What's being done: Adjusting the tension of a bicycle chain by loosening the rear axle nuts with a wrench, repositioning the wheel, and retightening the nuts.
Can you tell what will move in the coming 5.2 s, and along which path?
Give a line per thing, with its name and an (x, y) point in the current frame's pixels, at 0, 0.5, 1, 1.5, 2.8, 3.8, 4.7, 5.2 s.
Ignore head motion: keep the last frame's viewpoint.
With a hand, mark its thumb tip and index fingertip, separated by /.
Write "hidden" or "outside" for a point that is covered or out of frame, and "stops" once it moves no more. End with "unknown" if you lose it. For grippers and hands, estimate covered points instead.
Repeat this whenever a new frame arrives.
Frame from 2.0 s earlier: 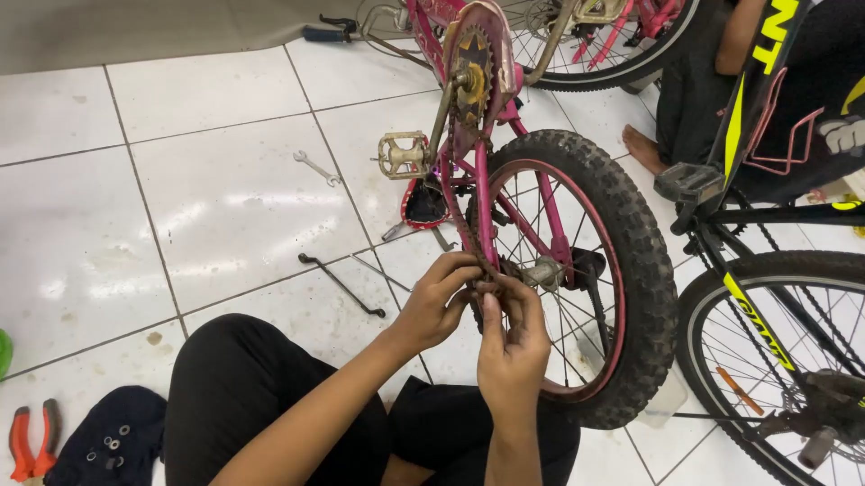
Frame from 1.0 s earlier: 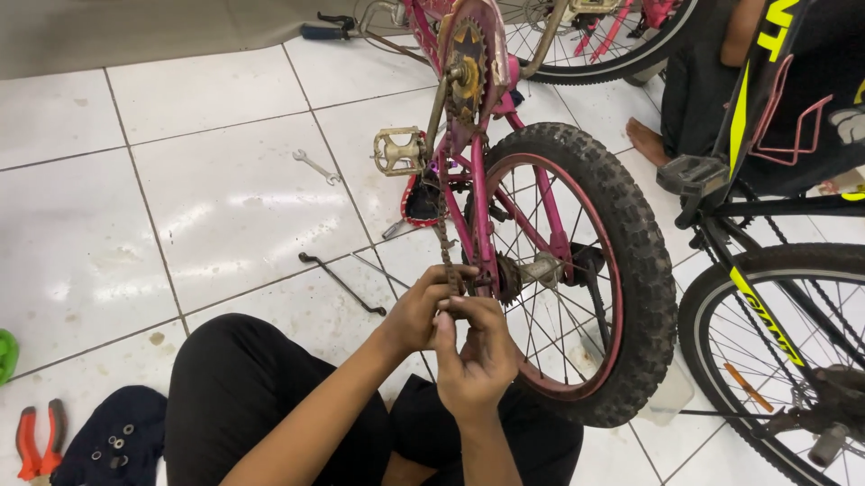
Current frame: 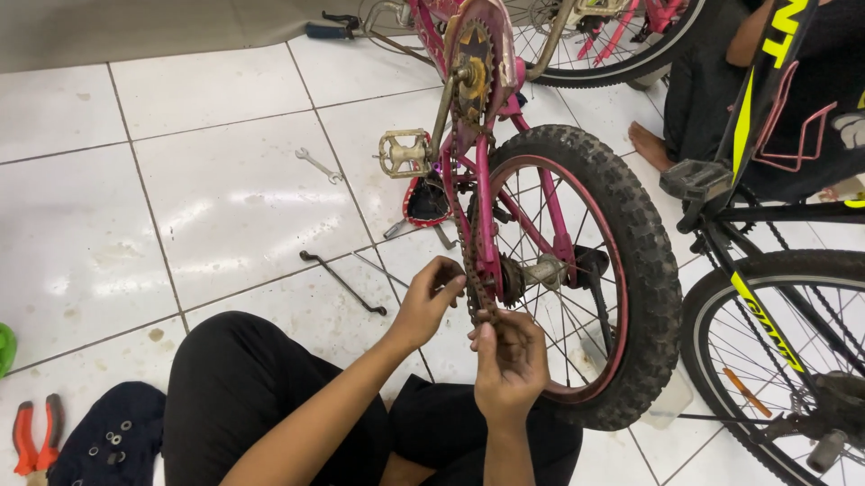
rusty bicycle chain: (466, 250) (463, 252) (471, 252) (470, 248) (449, 204) (458, 182) (451, 178) (372, 118)
left hand: (463, 279)/(464, 279) (474, 283)/(485, 281) (474, 283)/(479, 291) (464, 276)/(470, 287) (448, 233)/(462, 221) (463, 211)/(478, 189) (472, 202)/(487, 187) (505, 263)/(474, 199)
right hand: (483, 330)/(499, 313) (479, 330)/(506, 314) (507, 326)/(527, 316) (495, 309)/(517, 292) (466, 252)/(476, 250) (502, 281)/(509, 268) (517, 268)/(519, 235) (652, 430)/(670, 413)

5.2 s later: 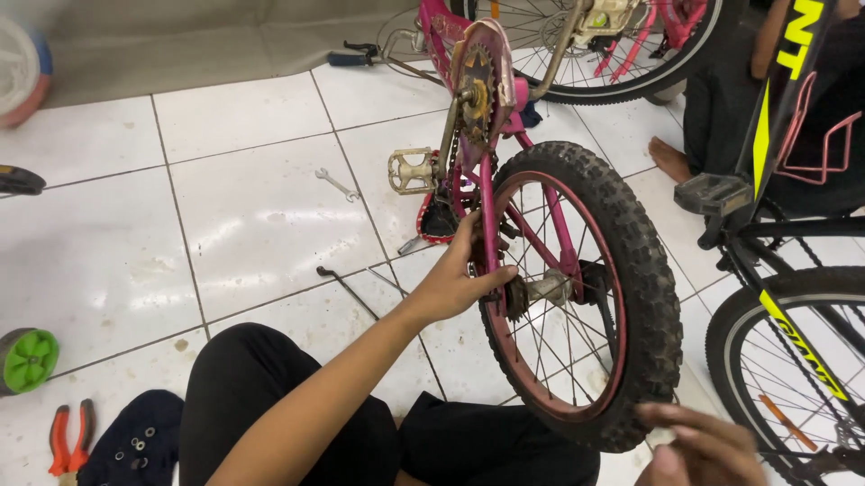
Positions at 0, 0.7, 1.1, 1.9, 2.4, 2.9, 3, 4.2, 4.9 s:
pink child's bicycle: (520, 223) (483, 226) (430, 228) (407, 208) (407, 202) (356, 194) (344, 190) (360, 215) (353, 213)
dark offset ring wrench: (351, 293) (351, 293) (351, 293) (351, 293) (351, 293) (351, 293) (351, 293) (414, 310) (356, 333)
left hand: (513, 271)/(486, 210) (448, 249)/(446, 206) (387, 240)/(390, 195) (358, 220)/(374, 202) (360, 200)/(365, 177) (302, 181)/(311, 168) (287, 190)/(301, 168) (267, 359)/(198, 309) (293, 393)/(135, 323)
right hand: (664, 442)/(682, 425) (518, 431)/(525, 364) (400, 441)/(416, 382) (465, 342)/(485, 306) (413, 312)/(445, 257) (440, 262)/(435, 257) (392, 281)/(405, 267) (421, 328)/(401, 308) (342, 370)/(342, 330)

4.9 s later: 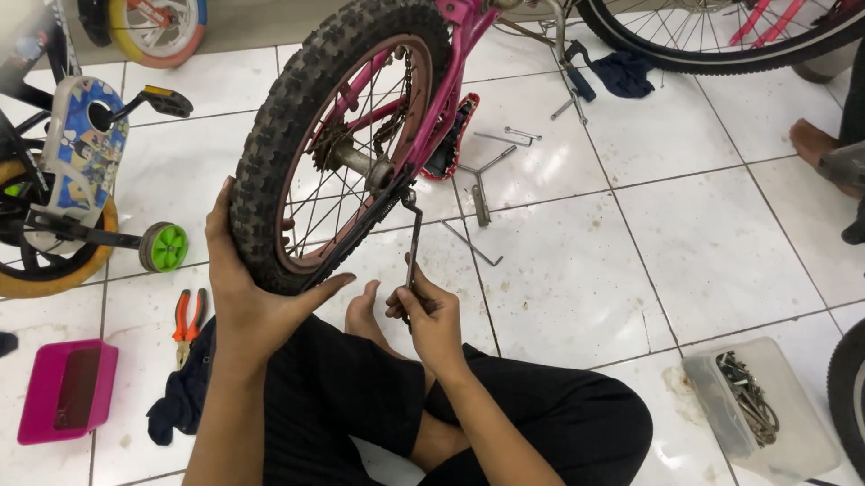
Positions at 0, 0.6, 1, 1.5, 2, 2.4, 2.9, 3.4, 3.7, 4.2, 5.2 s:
dark offset ring wrench: (412, 259) (434, 255) (422, 249) (411, 244) (400, 241) (402, 245) (400, 239) (399, 240) (401, 241) (399, 244) (406, 235)
left hand: (343, 276)/(232, 183) (333, 270)/(235, 188) (332, 271)/(227, 191) (324, 272)/(217, 203) (322, 274)/(218, 196) (317, 280)/(224, 193) (328, 265)/(225, 191) (326, 264)/(221, 194) (347, 234)/(234, 187) (318, 237)/(221, 202) (357, 277)/(356, 208)
right hand: (397, 292)/(402, 258) (424, 279)/(431, 260) (406, 276)/(415, 257) (394, 274)/(405, 248) (385, 259)/(384, 233) (385, 260)/(383, 258) (392, 253)/(370, 275) (388, 249)/(369, 280) (400, 252)/(371, 281) (396, 256)/(368, 288) (390, 232)/(393, 250)

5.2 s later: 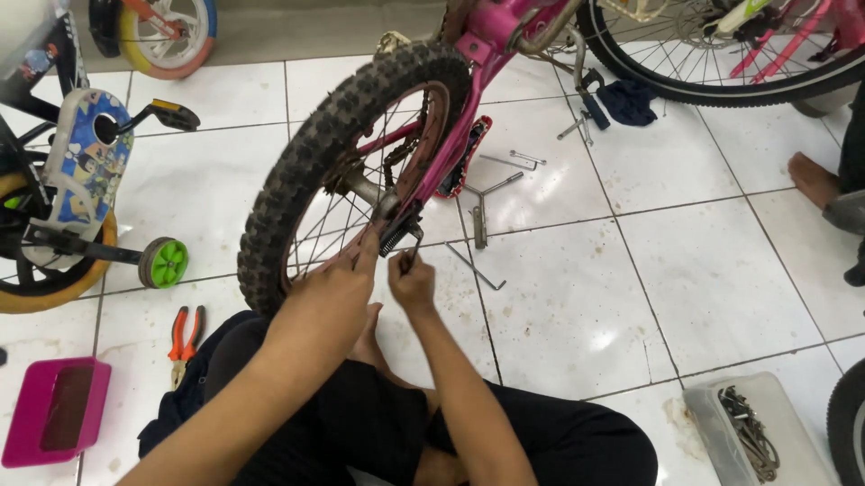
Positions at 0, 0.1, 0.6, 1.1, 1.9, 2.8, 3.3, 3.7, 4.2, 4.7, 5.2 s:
pink child's bicycle: (412, 138) (410, 145) (408, 116) (410, 122) stops
dark offset ring wrench: (412, 255) (421, 248) (453, 179) (471, 136) (478, 151) (479, 209) (412, 267) (384, 270) (411, 236) (478, 136) (468, 164)
left hand: (367, 302)/(368, 232) (365, 304)/(361, 241) (346, 260)/(363, 216) (347, 263)/(363, 216) (358, 246)/(362, 211) (353, 244)/(363, 218) (354, 246)/(362, 217) (354, 249)/(363, 220) (353, 250)/(366, 223) (358, 249)/(373, 223) (358, 252)/(372, 228)
right hand: (396, 252)/(400, 271) (413, 244)/(418, 251) (457, 165)/(466, 163) (498, 86)/(496, 92) (483, 110)/(503, 118) (441, 224)/(483, 227) (441, 236)/(421, 275) (427, 229)/(400, 268) (426, 218)/(405, 249) (431, 191)/(463, 160) (416, 210)/(455, 184)

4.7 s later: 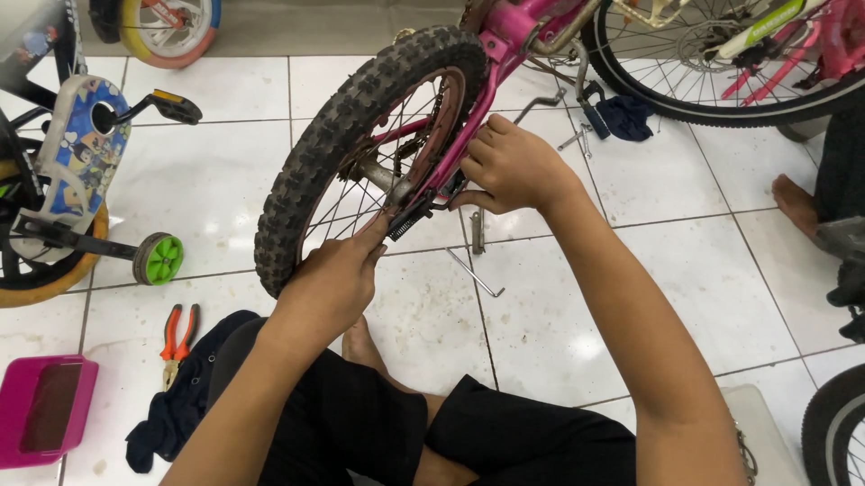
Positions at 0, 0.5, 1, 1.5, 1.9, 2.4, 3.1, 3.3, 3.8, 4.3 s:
dark offset ring wrench: (497, 146) (487, 173) (514, 210) (423, 263) (409, 263) (488, 162) (496, 177) (507, 194) (460, 299) (442, 306)
right hand: (442, 198)/(476, 168) (428, 216)/(467, 192) (518, 209)/(512, 227) (440, 239)/(416, 275) (435, 229)/(408, 269) (435, 215)/(468, 179) (460, 220)/(494, 194) (489, 180)/(508, 215) (446, 291)/(446, 297) (413, 223)/(422, 210)

